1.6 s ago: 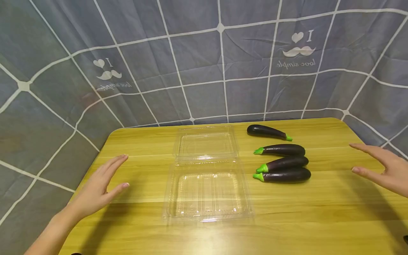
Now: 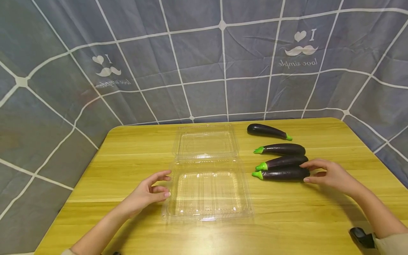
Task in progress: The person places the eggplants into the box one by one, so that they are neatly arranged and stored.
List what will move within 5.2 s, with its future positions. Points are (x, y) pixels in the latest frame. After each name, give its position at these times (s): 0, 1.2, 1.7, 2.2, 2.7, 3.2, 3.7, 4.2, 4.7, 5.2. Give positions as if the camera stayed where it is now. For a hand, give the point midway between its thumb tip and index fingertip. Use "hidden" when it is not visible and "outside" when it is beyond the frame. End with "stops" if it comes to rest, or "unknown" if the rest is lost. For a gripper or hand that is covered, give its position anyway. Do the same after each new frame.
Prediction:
dark purple eggplant with green stem: (284, 174) (280, 176) (279, 175) (279, 172) (278, 169) (273, 166) (263, 163) (250, 159) (233, 161) (221, 163)
right hand: (302, 174) (296, 177) (296, 176) (297, 173) (296, 169) (291, 165) (282, 162) (268, 159) (251, 160) (238, 161)

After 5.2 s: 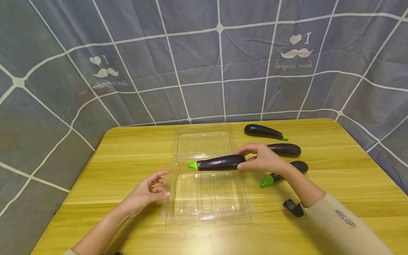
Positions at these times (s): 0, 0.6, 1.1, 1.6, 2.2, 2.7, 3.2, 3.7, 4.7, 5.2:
dark purple eggplant with green stem: (219, 164) (208, 165) (205, 170) (204, 172) (204, 174) (204, 176) stops
right hand: (235, 161) (223, 163) (217, 168) (215, 171) (215, 175) (215, 178) (215, 176) (237, 166) (279, 165) (292, 164)

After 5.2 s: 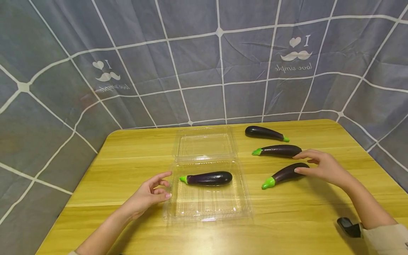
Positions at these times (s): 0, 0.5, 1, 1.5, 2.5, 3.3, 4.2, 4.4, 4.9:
dark purple eggplant with green stem: (286, 174) (286, 174) (287, 173) (287, 175) (285, 174) (283, 170) (275, 165) (272, 165) (263, 166)
right hand: (293, 165) (296, 165) (297, 168) (297, 169) (298, 171) (298, 168) (290, 164) (287, 163) (279, 164)

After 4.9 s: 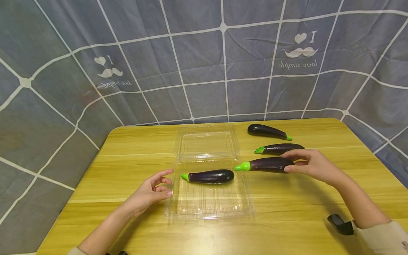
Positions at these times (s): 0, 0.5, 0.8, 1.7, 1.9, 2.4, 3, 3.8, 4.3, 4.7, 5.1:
dark purple eggplant with green stem: (266, 165) (258, 166) (252, 166) (231, 172) (228, 172) (217, 175) (210, 181) (209, 185) (208, 189) stops
right hand: (282, 163) (274, 164) (268, 164) (247, 169) (242, 169) (229, 172) (218, 178) (218, 183) (220, 188) (218, 186) (224, 178)

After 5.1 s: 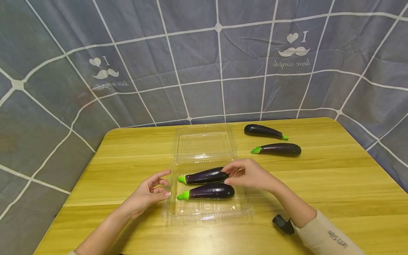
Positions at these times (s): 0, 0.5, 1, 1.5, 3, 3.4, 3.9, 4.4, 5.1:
right hand: (222, 178) (240, 167) (261, 159) (279, 152) (289, 144) (288, 145) (286, 146) (285, 148) (282, 148)

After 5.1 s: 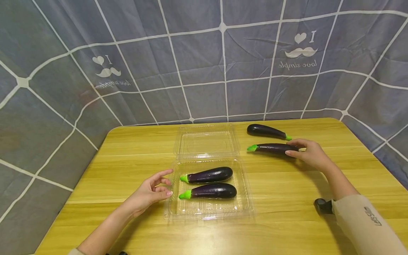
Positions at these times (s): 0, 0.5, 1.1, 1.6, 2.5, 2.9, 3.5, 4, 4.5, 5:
dark purple eggplant with green stem: (275, 148) (274, 147) (270, 145) (266, 147) (249, 158) (240, 166) (228, 176) (223, 178) (218, 181) (213, 187)
right hand: (285, 148) (286, 146) (284, 145) (280, 146) (263, 157) (254, 164) (241, 174) (236, 176) (228, 178) (223, 184)

